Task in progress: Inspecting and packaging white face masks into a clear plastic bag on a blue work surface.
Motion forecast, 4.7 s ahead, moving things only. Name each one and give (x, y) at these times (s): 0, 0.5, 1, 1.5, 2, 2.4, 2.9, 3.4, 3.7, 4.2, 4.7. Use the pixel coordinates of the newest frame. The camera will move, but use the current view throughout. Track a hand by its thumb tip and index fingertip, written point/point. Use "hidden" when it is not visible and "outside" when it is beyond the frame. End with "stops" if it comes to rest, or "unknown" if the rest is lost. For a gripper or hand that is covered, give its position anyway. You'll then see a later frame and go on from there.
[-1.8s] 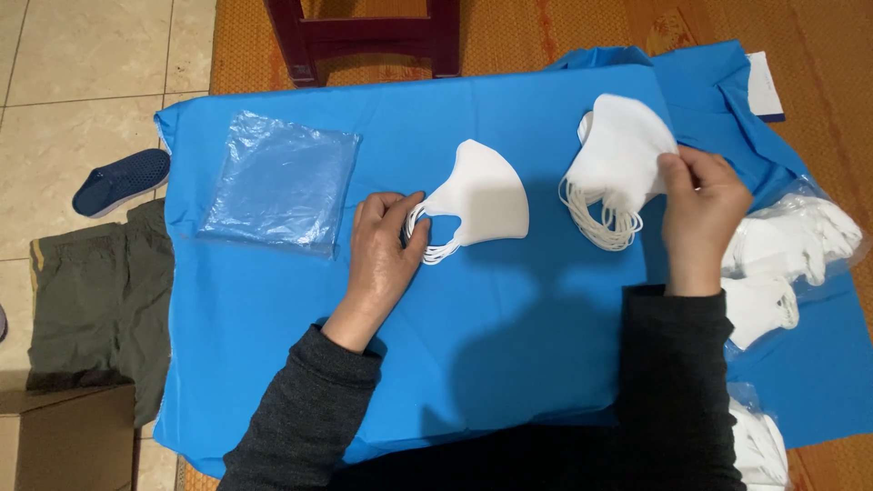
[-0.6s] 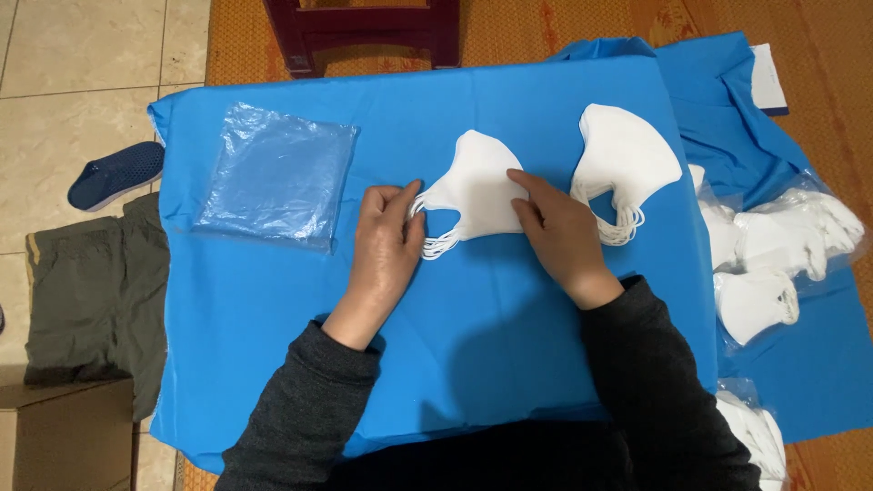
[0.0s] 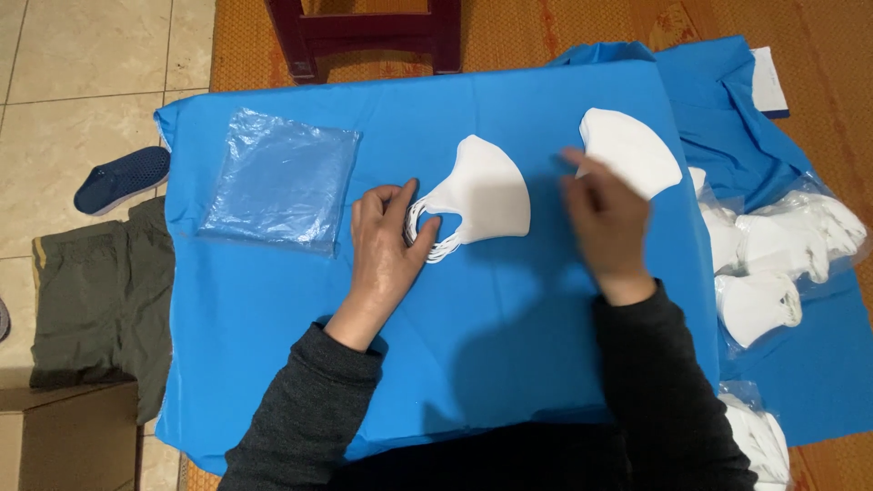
white face mask: (630, 153) (630, 153) (630, 153) (617, 156) (630, 148) (593, 165) (498, 184) (483, 189) stops
right hand: (570, 180)/(567, 157) (644, 167)/(667, 146) (644, 169)/(662, 153) (651, 172)/(660, 157) (666, 179)/(651, 140) (634, 183)/(626, 160) (545, 193)/(538, 164) (525, 196)/(514, 173) (519, 202)/(510, 183) (580, 173)/(579, 158) (641, 175)/(667, 150)

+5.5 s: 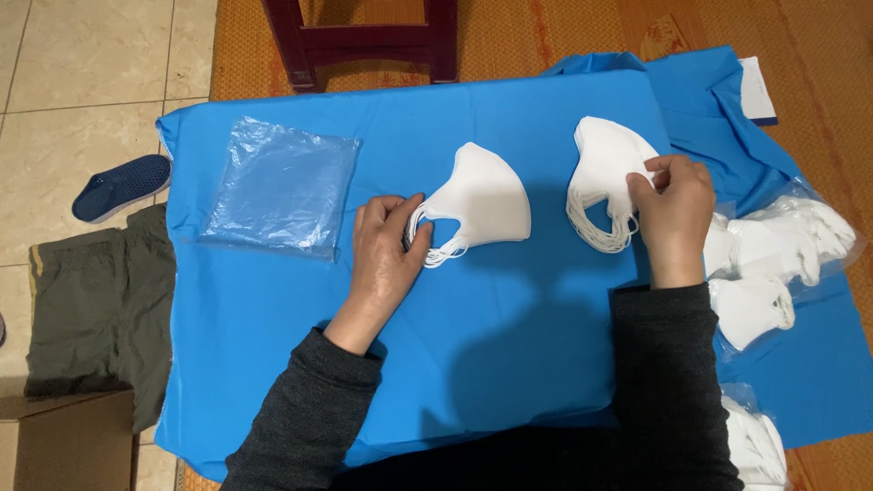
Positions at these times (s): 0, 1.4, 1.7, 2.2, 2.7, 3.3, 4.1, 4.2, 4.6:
white face mask: (614, 164) (554, 185) (499, 196) (486, 184) (482, 194) stops
left hand: (427, 225)/(418, 194) (456, 242)/(436, 181) (461, 250)/(448, 191) (418, 215)/(406, 176) (425, 226)/(421, 194) (424, 234)/(422, 198) (429, 227)/(422, 194) stops
right hand: (637, 180)/(647, 172) (606, 192)/(608, 174) (557, 201)/(555, 177) (535, 206)/(520, 186) (526, 215)/(508, 195) (594, 177)/(588, 156) (634, 180)/(661, 156) (634, 180)/(659, 157) (634, 179)/(654, 164)

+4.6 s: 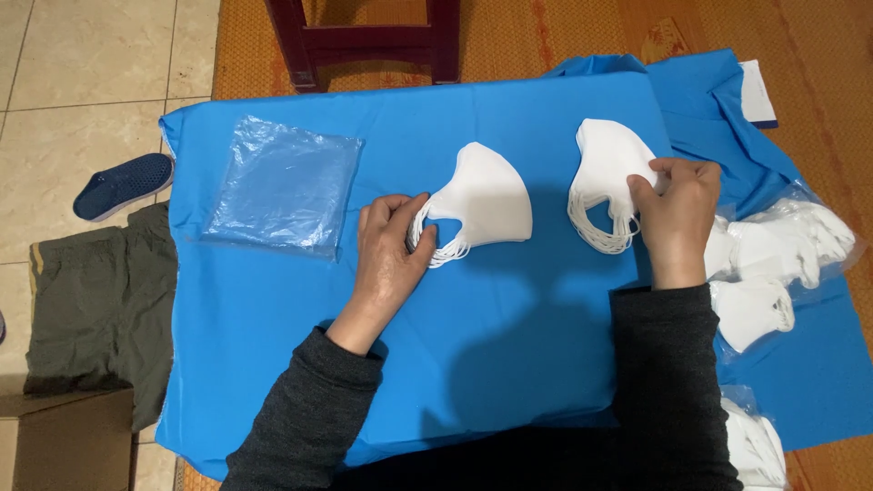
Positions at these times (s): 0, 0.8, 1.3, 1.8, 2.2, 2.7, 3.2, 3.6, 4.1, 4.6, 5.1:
white face mask: (614, 165) (614, 161) (567, 171) (503, 186) (487, 191) stops
left hand: (430, 227)/(424, 194) (430, 229)/(424, 195) (447, 229)/(437, 189) (466, 256)/(454, 194) (422, 221)/(412, 177) (426, 223)/(422, 192) (423, 234)/(424, 200) (436, 228)/(422, 194) stops
right hand: (635, 181)/(655, 165) (644, 180)/(649, 178) (590, 191)/(601, 184) (553, 212)/(546, 196) (533, 208)/(519, 187) (525, 217)/(510, 196) (522, 219)/(508, 200) (616, 176)/(615, 152) (638, 181)/(657, 160) (638, 182)/(654, 172) (638, 183)/(665, 152)

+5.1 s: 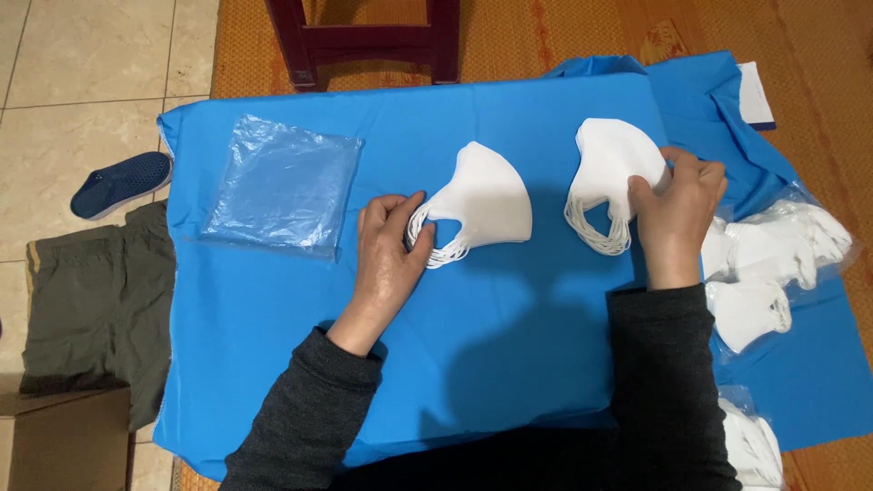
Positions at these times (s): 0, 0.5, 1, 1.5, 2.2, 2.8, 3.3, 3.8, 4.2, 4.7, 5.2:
white face mask: (615, 165) (608, 163) (624, 154) (508, 174) (485, 192) (489, 195) (489, 195) (489, 195) (489, 195) (489, 195) hidden
white face mask: hidden hidden hidden (616, 167) (616, 167) (616, 167) (616, 167) (611, 166) (610, 166) (566, 187) (499, 174)
left hand: (429, 225)/(419, 193) (428, 225)/(420, 193) (432, 224)/(423, 193) (443, 229)/(426, 175) (421, 226)/(422, 198) (433, 227)/(422, 198) (431, 225)/(420, 195) (431, 226)/(420, 195) (431, 228)/(424, 199) (450, 237)/(441, 192) (436, 234)/(411, 175)
right hand: (638, 184)/(664, 153) (656, 167)/(656, 162) (668, 160)/(675, 156) (553, 200)/(558, 167) (524, 209)/(511, 186) (625, 176)/(633, 153) (634, 186)/(658, 162) (637, 188)/(648, 179) (639, 191)/(635, 150) (619, 209)/(612, 177) (547, 227)/(540, 177)

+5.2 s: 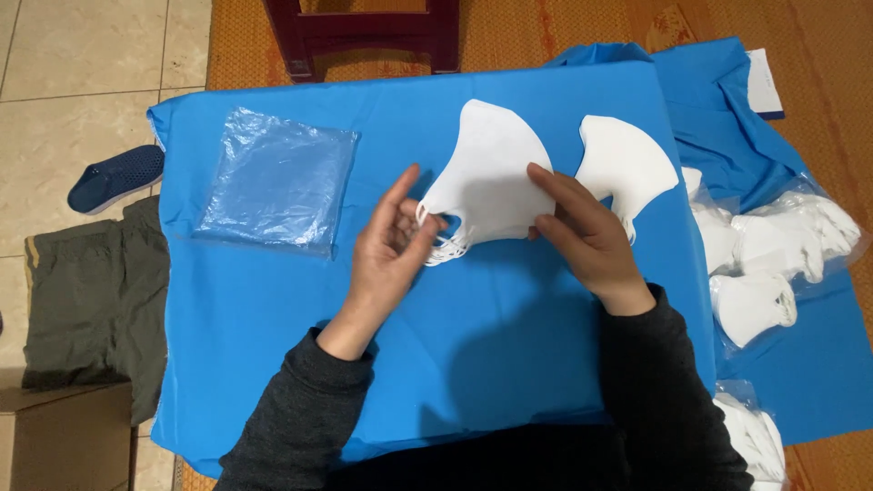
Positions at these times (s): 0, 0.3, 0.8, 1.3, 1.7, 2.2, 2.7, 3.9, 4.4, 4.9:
white face mask: (494, 172) (489, 181) (482, 188) (487, 186) (487, 186) (487, 186) (487, 186) (487, 186) hidden hidden
white face mask: (625, 161) (625, 161) (625, 161) (625, 161) (625, 161) (625, 161) (618, 161) (534, 199) (491, 181) (484, 186)
left hand: (433, 229)/(407, 168) (420, 217)/(416, 180) (422, 220)/(422, 191) (428, 222)/(424, 194) (433, 221)/(422, 190) (430, 219)/(418, 186) (430, 220)/(417, 187) (478, 277)/(450, 181) (421, 218)/(416, 178) (422, 224)/(420, 188)
right hand: (547, 223)/(540, 171) (535, 207)/(524, 176) (526, 209)/(514, 187) (530, 205)/(523, 186) (648, 170)/(665, 144) (645, 176)/(667, 151) (644, 177)/(661, 161) (592, 217)/(582, 189) (537, 205)/(528, 170) (523, 207)/(516, 180)

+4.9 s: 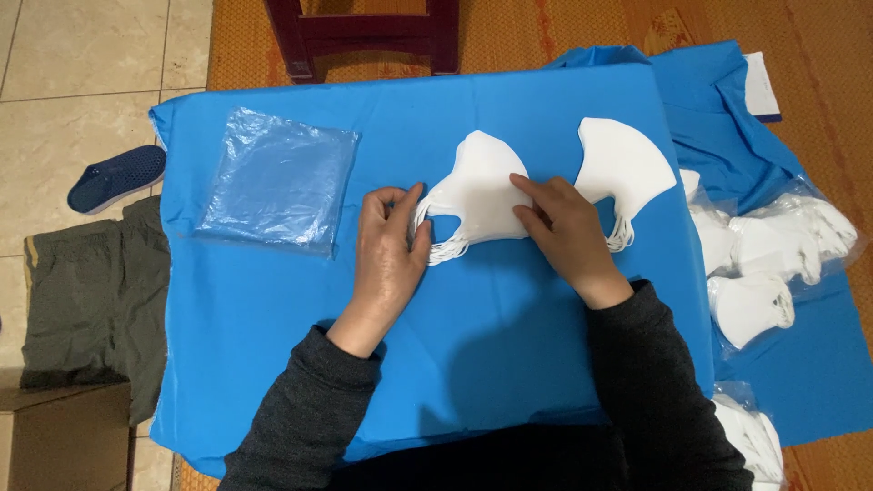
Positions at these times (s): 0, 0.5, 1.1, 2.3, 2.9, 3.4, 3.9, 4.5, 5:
white face mask: (622, 162) (622, 162) (622, 162) (615, 164) (611, 163) (622, 174) (496, 174) (484, 187) (490, 188)
left hand: (422, 224)/(420, 188) (433, 223)/(422, 188) (428, 217)/(416, 184) (428, 219)/(417, 186) (428, 219)/(417, 186) (441, 226)/(428, 183) (421, 217)/(415, 177) (430, 221)/(420, 186) (433, 224)/(421, 189)
right hand: (522, 207)/(515, 180) (559, 185)/(555, 165) (640, 183)/(659, 160) (637, 183)/(660, 154) (660, 160)/(665, 158) (659, 172)/(673, 167) (543, 195)/(548, 157) (526, 199)/(510, 182) (575, 179)/(569, 157)

